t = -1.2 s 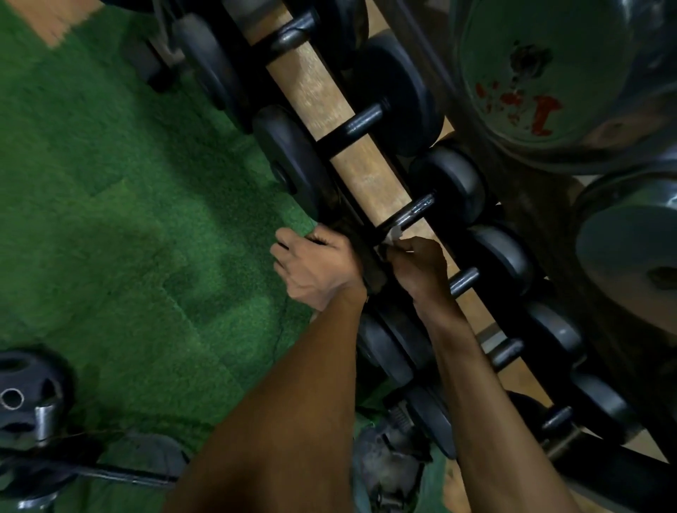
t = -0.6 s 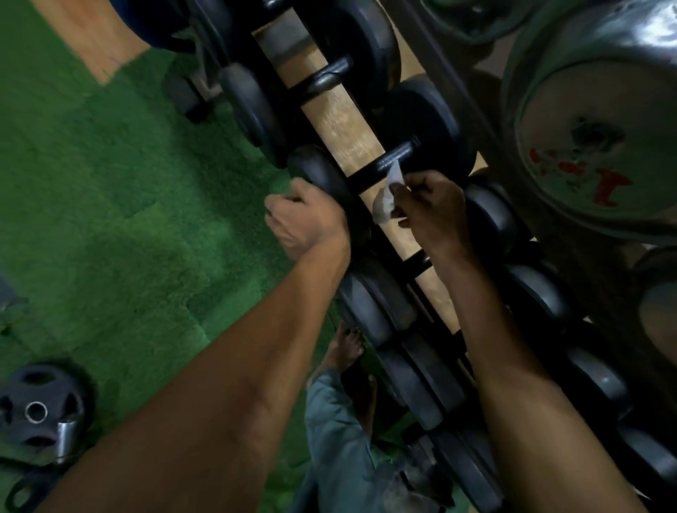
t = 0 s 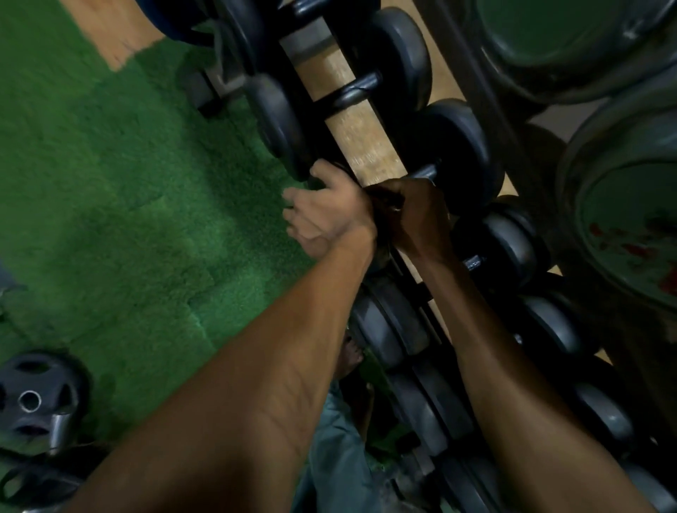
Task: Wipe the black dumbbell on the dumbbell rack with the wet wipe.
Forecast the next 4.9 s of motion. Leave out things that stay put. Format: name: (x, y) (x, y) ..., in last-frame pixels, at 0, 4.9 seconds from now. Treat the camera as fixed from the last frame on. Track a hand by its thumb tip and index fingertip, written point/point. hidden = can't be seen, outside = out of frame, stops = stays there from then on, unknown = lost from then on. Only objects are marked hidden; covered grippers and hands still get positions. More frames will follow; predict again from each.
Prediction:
left hand: (311, 169)/(301, 196) (312, 171)/(312, 188)
right hand: (366, 192)/(367, 190) (393, 213)/(379, 185)

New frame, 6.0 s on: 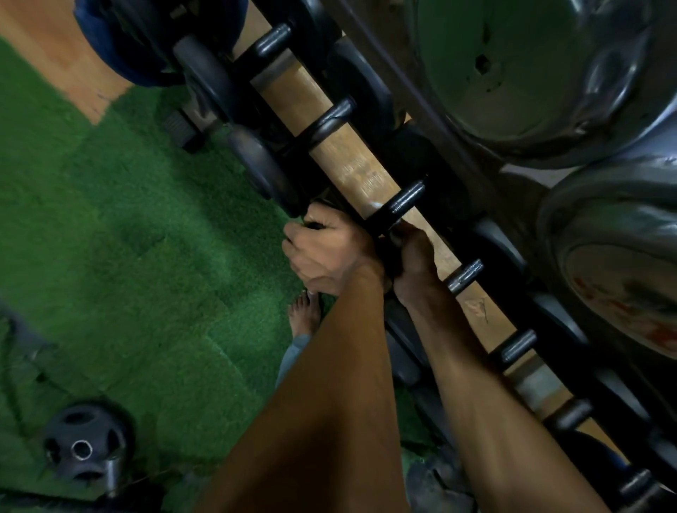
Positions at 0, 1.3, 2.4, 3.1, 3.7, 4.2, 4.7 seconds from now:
white wet wipe: (377, 207) (299, 145) hidden hidden (278, 128) (307, 120) (331, 110)
left hand: (306, 215)/(306, 228) (202, 142)/(212, 167) (222, 122)/(226, 151) stops
right hand: (388, 232)/(379, 224) (308, 147)/(317, 143) (288, 133)/(284, 145) (298, 166)/(298, 179) (292, 169)/(282, 152) (320, 150)/(306, 147) (337, 136)/(345, 127)

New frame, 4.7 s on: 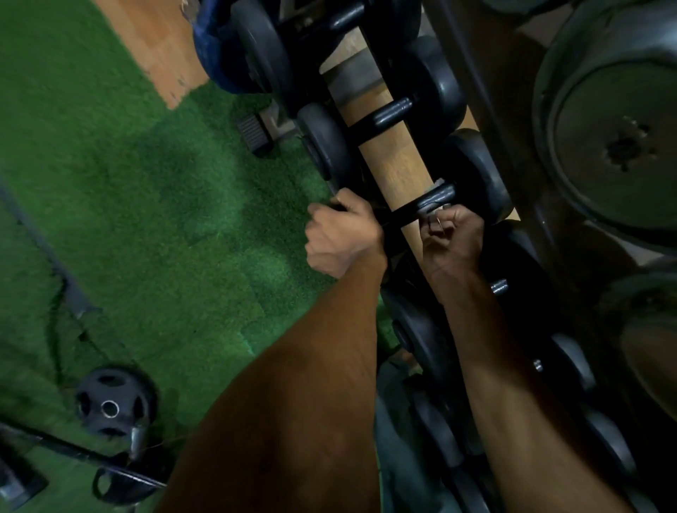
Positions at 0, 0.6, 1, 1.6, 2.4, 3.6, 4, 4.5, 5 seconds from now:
white wet wipe: (437, 197) (439, 187) (422, 198) (399, 214) (385, 217) (402, 227) (449, 196) (420, 214) (391, 232)
right hand: (434, 219)/(448, 220) (435, 213)/(438, 175) (393, 235)/(385, 202) (409, 261)/(401, 205) (385, 234)/(392, 222) (394, 244)/(391, 243) (443, 197)/(443, 204) unknown

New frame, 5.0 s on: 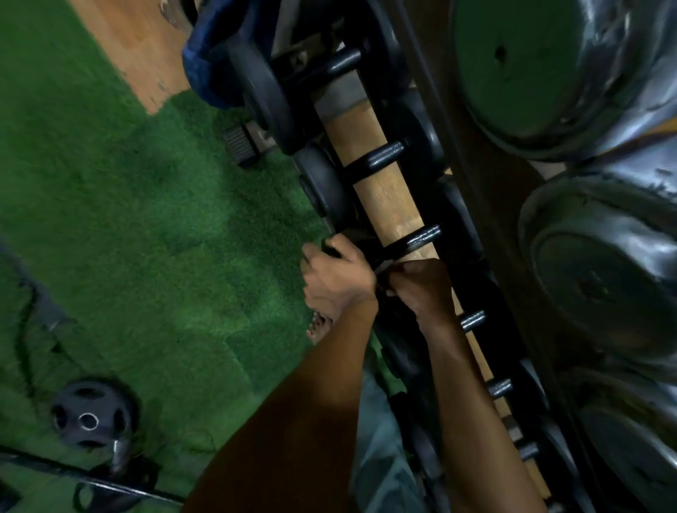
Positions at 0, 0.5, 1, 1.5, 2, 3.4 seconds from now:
white wet wipe: (383, 269) (364, 174) (354, 171) (345, 168) (360, 189) (405, 147)
left hand: (329, 238)/(322, 251) (280, 162)/(286, 182) (289, 148)/(283, 162) (292, 147)/(287, 161) stops
right hand: (379, 273)/(382, 276) (366, 182)/(365, 176) (348, 139)/(351, 148) (354, 183)/(352, 171) (353, 192)/(349, 189) (401, 146)/(410, 165)

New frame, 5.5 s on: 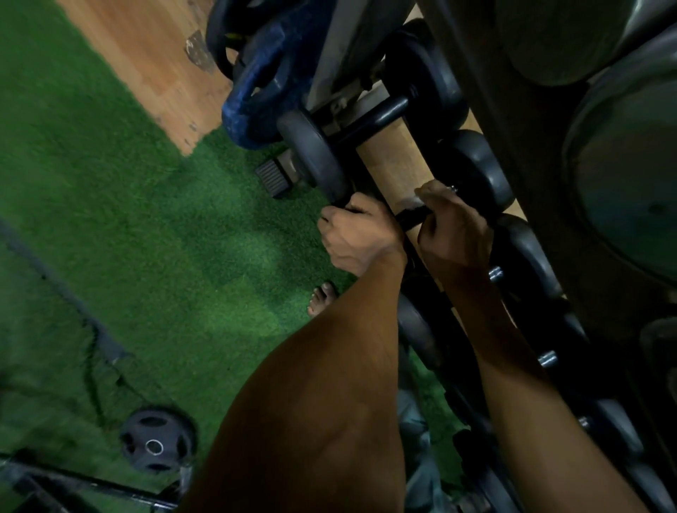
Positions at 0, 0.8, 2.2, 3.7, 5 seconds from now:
white wet wipe: (414, 201) (401, 209) hidden (373, 78) hidden
left hand: (350, 204)/(341, 214) (350, 205)/(343, 216) (349, 205)/(342, 214) (267, 119)/(267, 133) (271, 118)/(270, 131)
right hand: (435, 209)/(421, 187) (412, 239)/(413, 197) (409, 245)/(397, 242) (330, 124)/(333, 121) (348, 147)/(343, 136)

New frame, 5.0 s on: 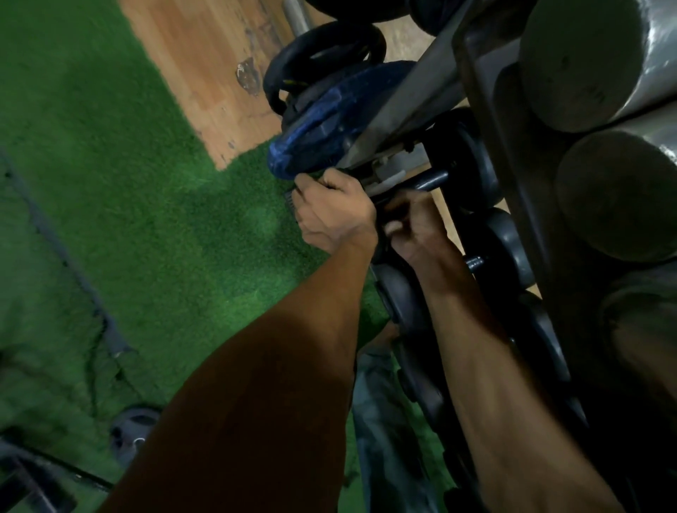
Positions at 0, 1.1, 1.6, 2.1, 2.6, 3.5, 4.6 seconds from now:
white wet wipe: hidden (420, 168) (427, 171) (436, 188) (440, 151) (423, 171) (392, 197)
right hand: (386, 209)/(383, 201) (428, 174)/(432, 159) (414, 192)/(434, 185) (408, 205)/(431, 185) (424, 201)/(437, 150) (430, 203)/(430, 164) (402, 250)/(388, 206)

